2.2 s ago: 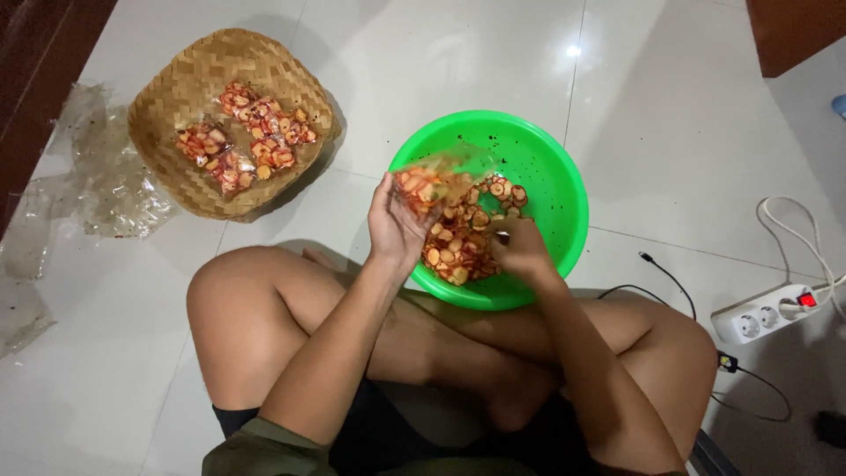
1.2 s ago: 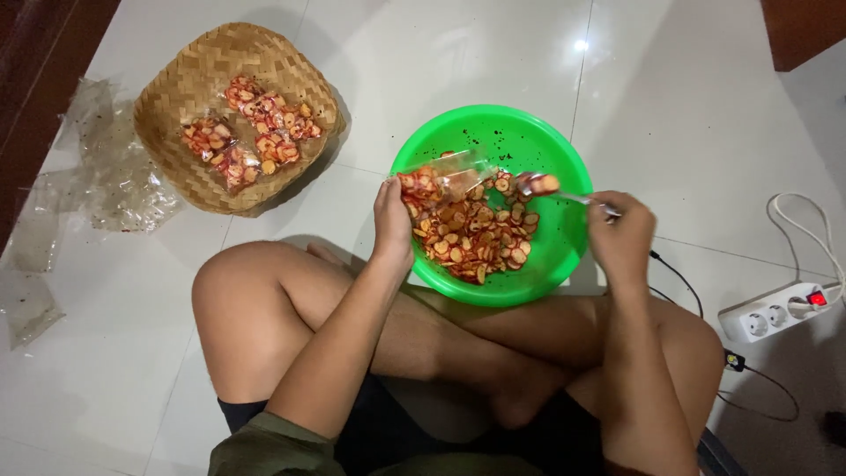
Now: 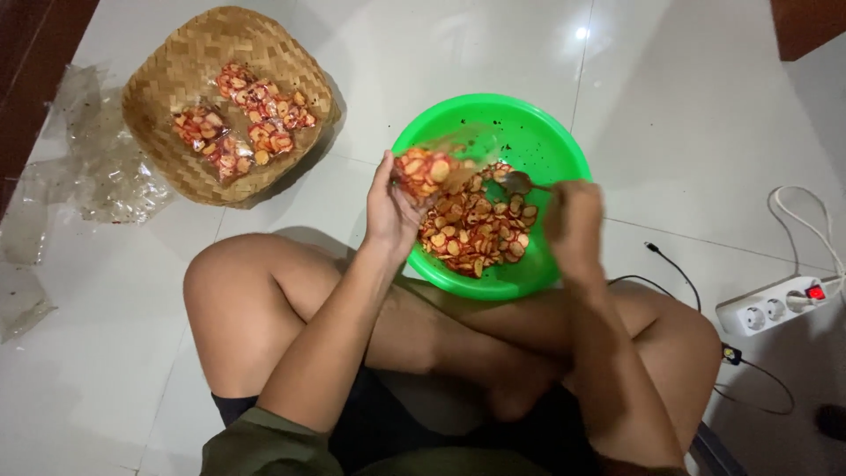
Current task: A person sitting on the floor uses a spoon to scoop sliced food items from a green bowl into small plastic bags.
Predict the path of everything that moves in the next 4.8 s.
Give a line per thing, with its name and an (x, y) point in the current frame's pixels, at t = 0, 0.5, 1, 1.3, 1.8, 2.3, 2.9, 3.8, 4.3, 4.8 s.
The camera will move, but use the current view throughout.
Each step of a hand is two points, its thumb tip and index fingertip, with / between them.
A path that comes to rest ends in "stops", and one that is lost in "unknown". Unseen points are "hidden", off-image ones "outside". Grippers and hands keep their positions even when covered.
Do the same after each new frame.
metal spoon: (539, 186) (501, 216) (498, 220) (488, 222) (482, 223) (485, 220) (576, 174) (505, 185) (589, 157) (559, 192)
small clear plastic bag of food slices: (438, 167) (438, 169) (437, 169) (438, 169) (440, 172) (441, 170) (442, 176) (459, 186) (448, 176) (452, 184)
left hand: (387, 144)/(408, 154) (385, 149)/(408, 154) (387, 149)/(408, 149) (386, 150)/(406, 149) (391, 151)/(408, 150) (394, 152)/(409, 155) (408, 161)/(410, 159) (418, 158)/(442, 165) (404, 160)/(439, 143) (476, 193)/(447, 173)
right hand: (557, 202)/(551, 196) (497, 214)/(484, 214) (505, 221)/(492, 223) (501, 224)/(489, 222) (501, 220)/(491, 218) (503, 222)/(495, 218) (608, 189)/(592, 180) (553, 198)/(530, 196) (627, 189)/(619, 172) (593, 201)/(585, 198)

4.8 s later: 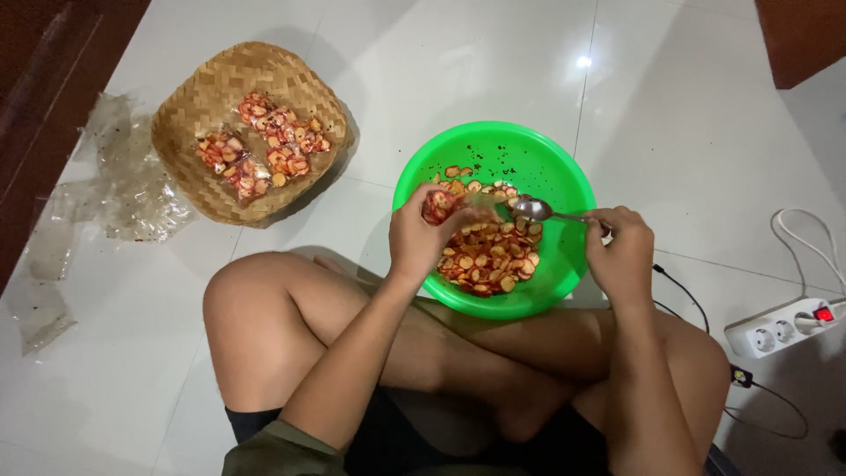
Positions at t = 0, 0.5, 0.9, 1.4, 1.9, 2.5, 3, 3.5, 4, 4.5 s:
metal spoon: (560, 216) (567, 218) (569, 219) (569, 222) (572, 222) (511, 246) (516, 240) (584, 208) (590, 204) (561, 215)
small clear plastic bag of food slices: (457, 208) (454, 210) (458, 213) (456, 213) (455, 213) (451, 195) (438, 191) (452, 203) (457, 207) (446, 198)
left hand: (481, 216)/(453, 197) (471, 218)/(446, 202) (470, 220)/(448, 204) (465, 221)/(448, 206) (461, 220)/(448, 207) (447, 191)/(431, 191) (408, 175)/(416, 183) (418, 189)/(420, 195) (424, 188)/(430, 195) (407, 180)/(425, 181)
right hand: (593, 223)/(586, 221) (597, 225)/(589, 223) (601, 225)/(592, 222) (598, 227)/(593, 223) (602, 227)/(597, 224) (529, 246)/(522, 253) (539, 241)/(530, 237) (610, 219)/(596, 212) (621, 215)/(607, 210) (581, 227)/(576, 226)

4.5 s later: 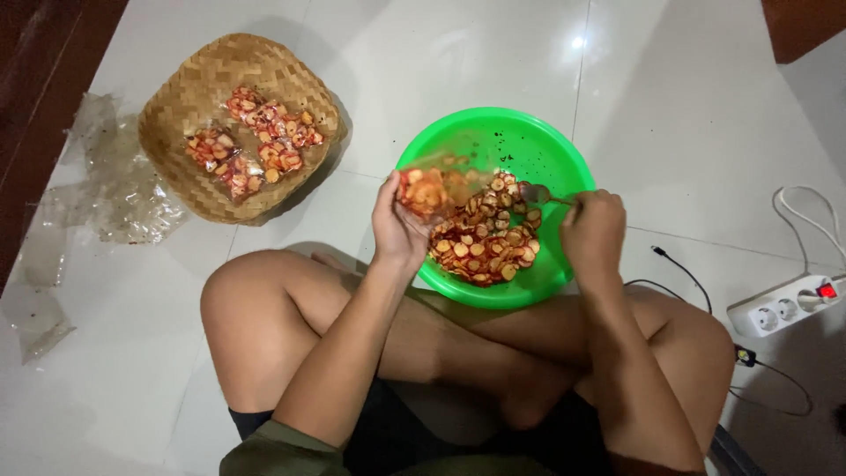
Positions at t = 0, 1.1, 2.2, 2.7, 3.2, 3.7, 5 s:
metal spoon: (555, 200) (577, 188) (562, 192) (552, 197) (541, 197) (544, 200) (561, 191)
left hand: (397, 168)/(415, 168) (411, 174)/(414, 181) (392, 164)/(421, 168) (402, 163)/(435, 166) (399, 162)/(424, 174) (452, 192)/(434, 197) (425, 172)/(424, 183)
right hand: (575, 212)/(570, 211) (603, 197)/(593, 192) (587, 200)/(579, 197) (580, 202)/(571, 199) (571, 206)/(562, 202) (573, 205)/(563, 203) (586, 203)/(576, 199)

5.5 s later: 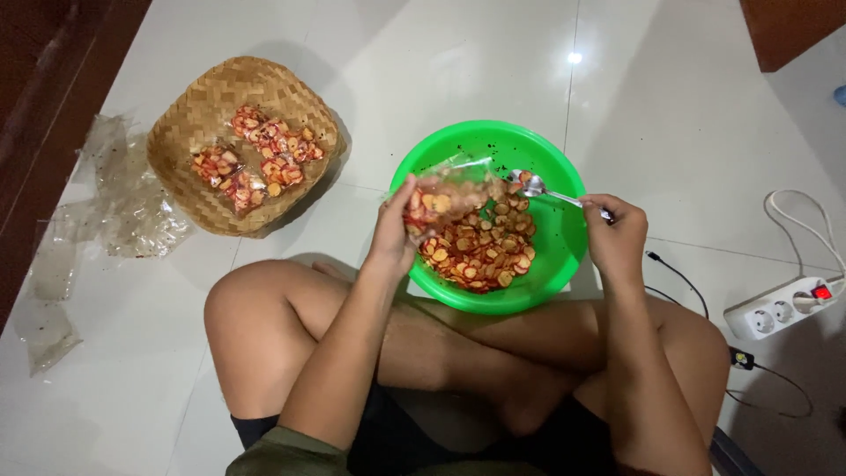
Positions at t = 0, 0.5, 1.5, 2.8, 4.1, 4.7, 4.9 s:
metal spoon: (566, 198) (504, 228) (559, 192) (559, 199) (503, 227) (561, 190) (558, 201)
left hand: (411, 175)/(432, 180) (397, 172)/(429, 171) (411, 177)/(427, 193) (413, 181)/(422, 208) (409, 178)/(420, 191) (422, 183)/(430, 198) (416, 179)/(433, 187)
right hand: (590, 208)/(580, 203) (518, 228)/(506, 227) (587, 202)/(576, 197) (588, 208)/(577, 205) (531, 230)/(521, 224) (588, 202)/(577, 198) (588, 208)/(579, 206)

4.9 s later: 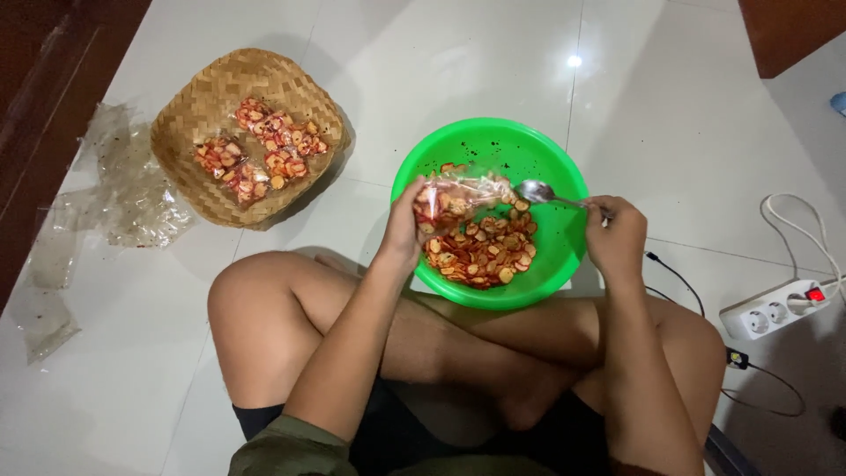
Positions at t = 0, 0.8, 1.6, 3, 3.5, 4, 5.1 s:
metal spoon: (563, 201) (550, 211) (559, 202) (498, 239) (531, 211) (555, 188) (492, 237)
small clear plastic bag of food slices: (457, 198) (464, 192) (449, 197) (445, 191) (445, 194) (453, 200) (439, 184)
left hand: (423, 176)/(439, 184) (416, 168)/(445, 184) (413, 179)/(428, 186) (404, 165)/(440, 168) (410, 173)/(420, 189) (418, 184)/(432, 195) (390, 168)/(429, 161)
right hand: (593, 208)/(584, 207) (571, 221)/(564, 217) (587, 210)/(574, 206) (513, 238)/(503, 237) (557, 218)/(545, 213) (581, 201)/(569, 195) (509, 239)/(494, 235)

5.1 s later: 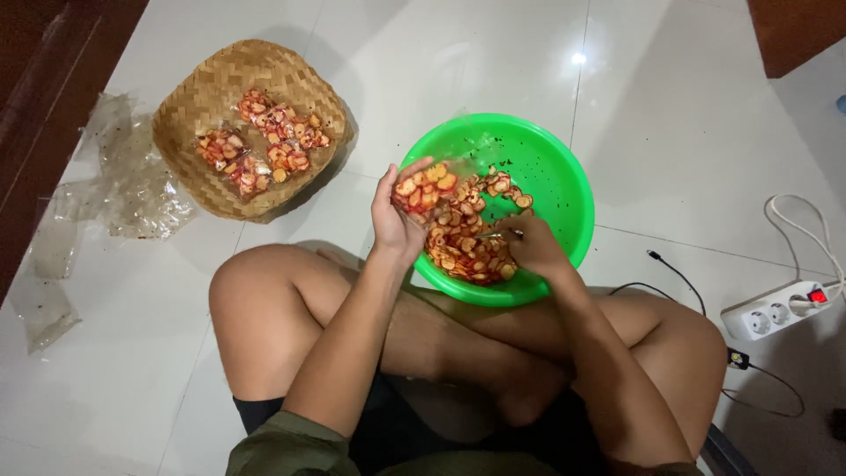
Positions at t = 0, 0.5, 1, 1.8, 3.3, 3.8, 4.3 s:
metal spoon: (492, 234) (491, 236) (562, 195) (564, 194) (490, 242) (570, 194) (591, 181)
small clear plastic bag of food slices: (439, 181) (442, 178) (448, 188) (452, 192) (437, 179) (445, 190) (459, 196)
left hand: (390, 165)/(429, 158) (395, 163)/(429, 161) (409, 173)/(428, 178) (409, 171)/(445, 171) (388, 161)/(421, 157) (414, 171)/(427, 177) (431, 177)/(444, 180)
right hand: (508, 236)/(494, 233) (513, 234)/(500, 233) (590, 205)/(577, 199) (595, 203)/(582, 198) (510, 241)/(498, 239) (592, 205)/(582, 200) (620, 197)/(606, 190)

